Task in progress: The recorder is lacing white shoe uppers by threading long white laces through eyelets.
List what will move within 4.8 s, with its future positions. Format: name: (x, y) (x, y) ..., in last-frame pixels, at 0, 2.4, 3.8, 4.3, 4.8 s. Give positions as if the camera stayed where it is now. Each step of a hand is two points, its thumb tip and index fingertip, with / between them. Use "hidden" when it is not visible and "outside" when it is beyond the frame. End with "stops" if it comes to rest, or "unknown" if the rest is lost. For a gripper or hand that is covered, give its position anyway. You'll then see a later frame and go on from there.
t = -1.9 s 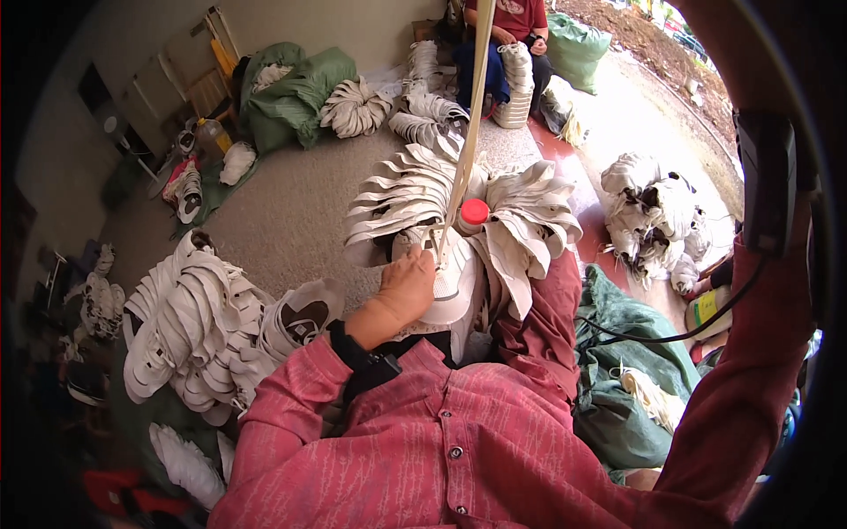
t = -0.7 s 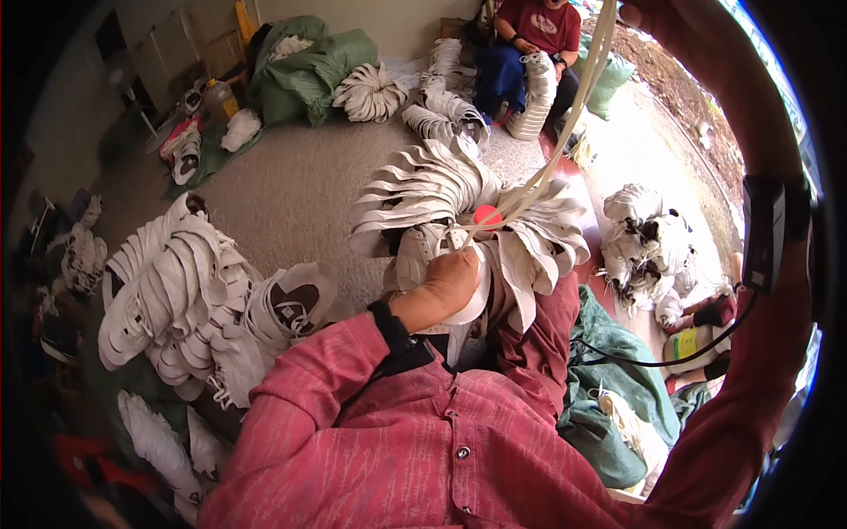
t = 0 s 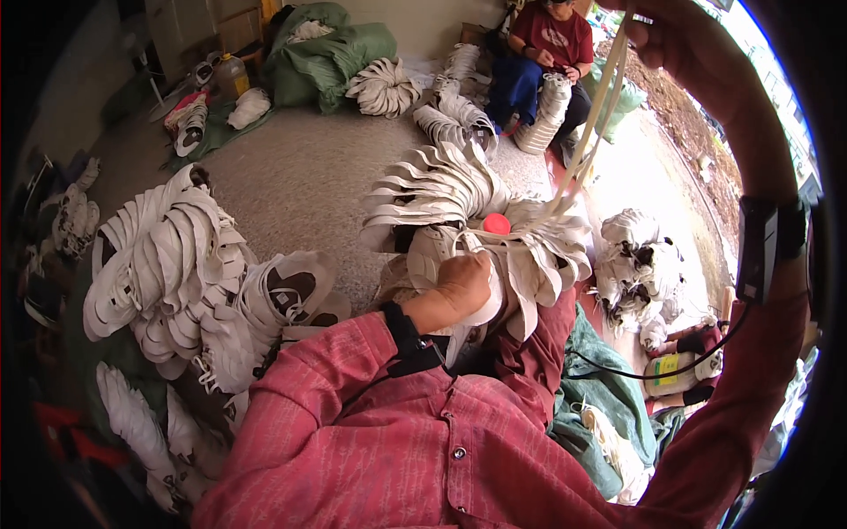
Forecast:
white shoelace: (572, 179) (518, 156) (499, 135) (509, 144) (454, 266)
left hand: (483, 273)/(476, 271) (457, 271)/(453, 268) (447, 286)/(446, 282) (461, 241)/(461, 242) (303, 207)/(323, 206)

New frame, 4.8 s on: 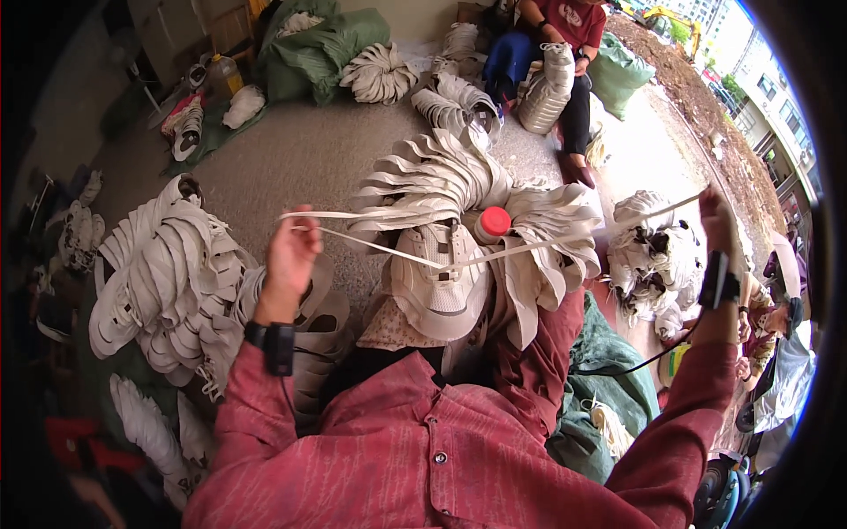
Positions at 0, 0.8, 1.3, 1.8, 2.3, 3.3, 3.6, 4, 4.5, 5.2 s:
white shoelace: (447, 268) (454, 275) (455, 275) (468, 277) (463, 283) (441, 266) (452, 268) (449, 269) (448, 219) (416, 265)
white shoe upper: (441, 284) (441, 296) (443, 294) (444, 297) (435, 296) (437, 282) (437, 281) (437, 280) (430, 279) (425, 271)
left hand: (285, 214)/(306, 210) (446, 256)/(446, 249) (452, 266)/(453, 260) (450, 270)/(449, 265) (449, 274)/(450, 265) (401, 262)/(402, 251) (432, 254)/(431, 235) (432, 260)/(428, 244) (438, 169)/(435, 159) (386, 263)/(380, 282)
right hand: (712, 187)/(708, 182) (477, 273)/(476, 276) (471, 271)/(470, 275) (464, 272)/(453, 252) (462, 278)/(460, 259) (495, 259)/(482, 248) (481, 281)/(477, 266) (473, 268)/(472, 251) (464, 290)/(457, 231) (443, 278)/(427, 252)

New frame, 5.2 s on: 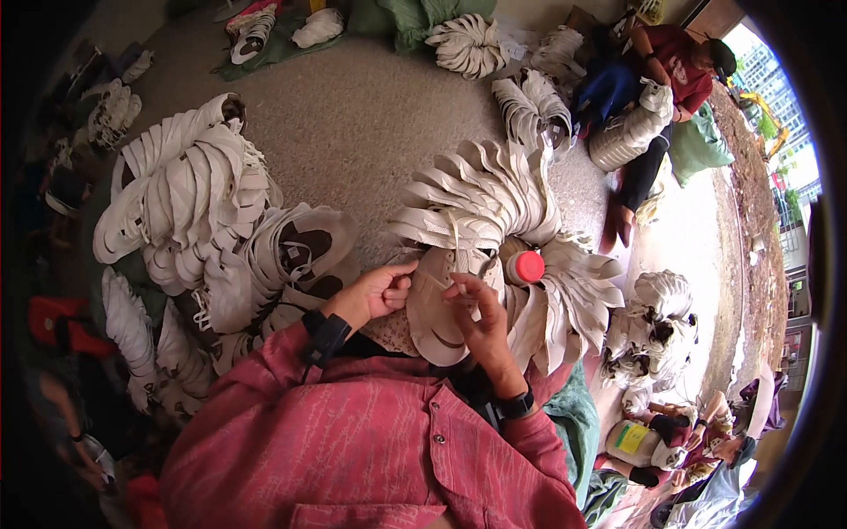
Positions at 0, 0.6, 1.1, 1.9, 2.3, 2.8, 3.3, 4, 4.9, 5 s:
white shoelace: (439, 280) (500, 310) (431, 291) (420, 309) (439, 307) (443, 309) (431, 306) (488, 278) (524, 301) (524, 301)
left hand: (411, 261)/(399, 278) (407, 258)/(400, 263) (236, 248)/(242, 246) (374, 267)/(379, 275) (433, 299)/(423, 304) (440, 292)/(438, 285) (434, 288)/(451, 278) (451, 310)/(451, 297) (487, 337)/(493, 331) (488, 339)/(494, 334)
right hand: (461, 307)/(456, 280) (661, 394)/(666, 379) (566, 342)/(565, 337) (446, 300)/(452, 300) (448, 304)/(451, 304) (448, 308)/(454, 304) (458, 295)/(454, 286) (539, 264)/(530, 267) (661, 310)/(661, 302) (659, 311)/(659, 302)

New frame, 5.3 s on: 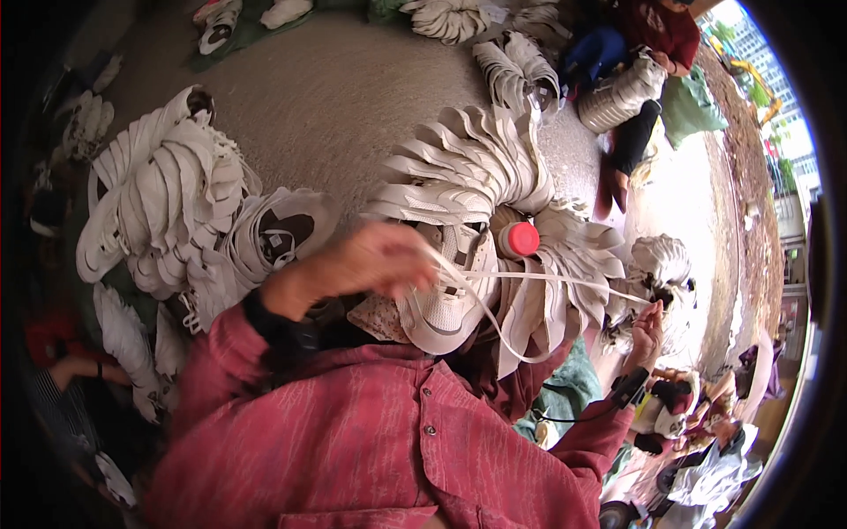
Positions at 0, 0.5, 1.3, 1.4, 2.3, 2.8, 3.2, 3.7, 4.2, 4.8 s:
white shoelace: (483, 275) (438, 267) (479, 322) (483, 314) (460, 278) (462, 283) (467, 285) (475, 291) (458, 274) (448, 264)
left hand: (415, 265)/(411, 281) (226, 206)/(242, 202) (472, 278)/(456, 274) (473, 273)/(455, 274) (459, 263)/(460, 254) (466, 269)/(466, 266) (463, 270)/(464, 264) (460, 273)/(465, 267) (428, 205)/(425, 202) (388, 230)/(390, 222)
right hand: (660, 310)/(658, 302) (525, 263)/(519, 257) (519, 394)/(511, 386) (530, 389)/(524, 382) (489, 282)/(487, 280) (482, 276)/(474, 281) (480, 275)/(476, 283) (476, 276)/(480, 242) (480, 276)/(480, 262) (494, 265)/(486, 248)

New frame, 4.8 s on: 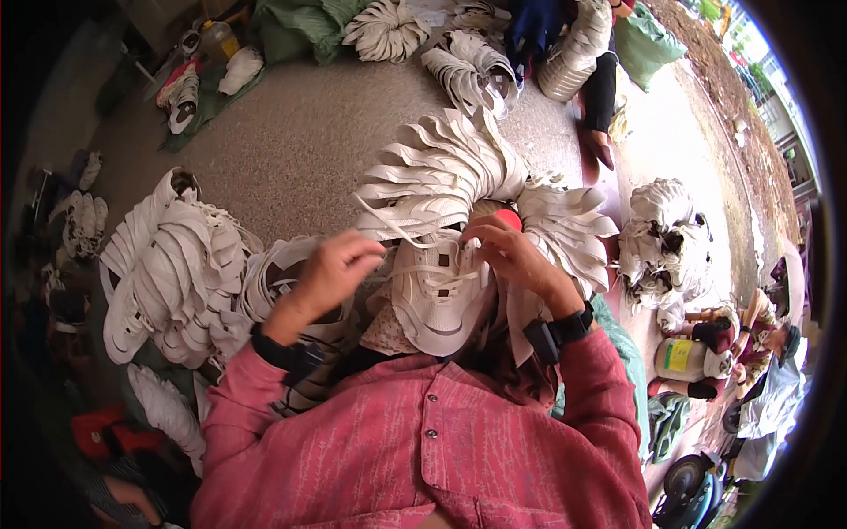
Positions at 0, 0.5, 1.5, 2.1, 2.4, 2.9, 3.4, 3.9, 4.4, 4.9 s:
white shoelace: (437, 270) (443, 272) (418, 269) (454, 268) (432, 271) (365, 290) (420, 291) (434, 288) stops
left hand: (371, 253)/(371, 247) (442, 251)/(451, 234) (387, 277)/(387, 302) (364, 267)/(367, 270) (271, 279)/(281, 276) (133, 304)/(137, 278) (383, 273)/(382, 281) (425, 278)/(419, 280) (424, 275)/(420, 288) (421, 272)/(414, 287)
right hand: (481, 259)/(468, 245) (474, 274)/(468, 266) (454, 254)/(447, 238) (639, 287)/(639, 277) (675, 322)/(673, 313) (509, 266)/(506, 256) (446, 287)/(443, 279) (452, 281)/(446, 269) (449, 275)/(443, 259) (444, 273)/(441, 251)

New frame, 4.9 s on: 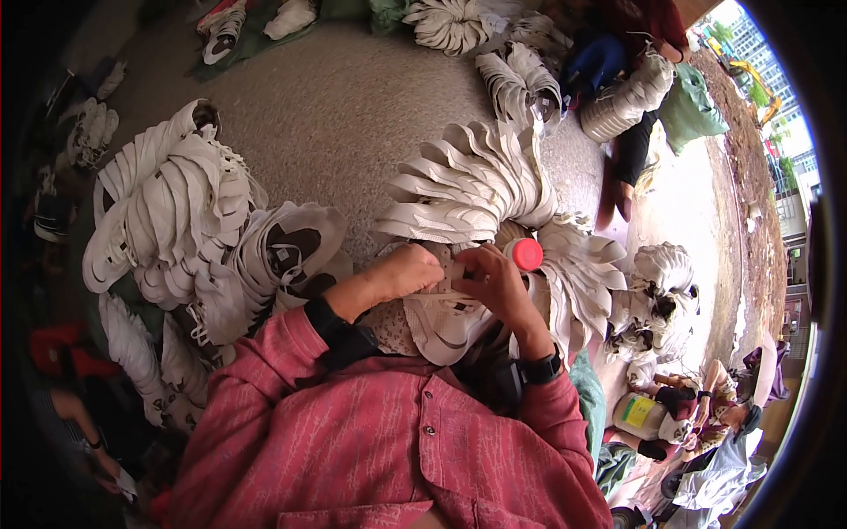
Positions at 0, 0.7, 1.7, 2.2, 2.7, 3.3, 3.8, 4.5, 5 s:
white shoelace: (443, 298) (442, 297) (488, 262) (513, 271) (502, 274) (461, 283) (473, 281) (469, 282) (460, 282)
left hand: (435, 277)/(424, 291) (440, 279)/(460, 252) (458, 309)/(452, 284) (463, 293)/(446, 288) (467, 275)/(477, 260) (458, 261)/(473, 235) (449, 273)/(463, 252) (332, 214)/(336, 240) (193, 206)/(205, 206)
right hand: (459, 284)/(461, 262) (457, 286)/(457, 270) (529, 243)/(527, 239) (632, 249)/(632, 252) (684, 275)/(682, 267) (483, 268)/(480, 242) (508, 268)/(508, 262) (654, 356)/(643, 361) (647, 360)/(649, 352)

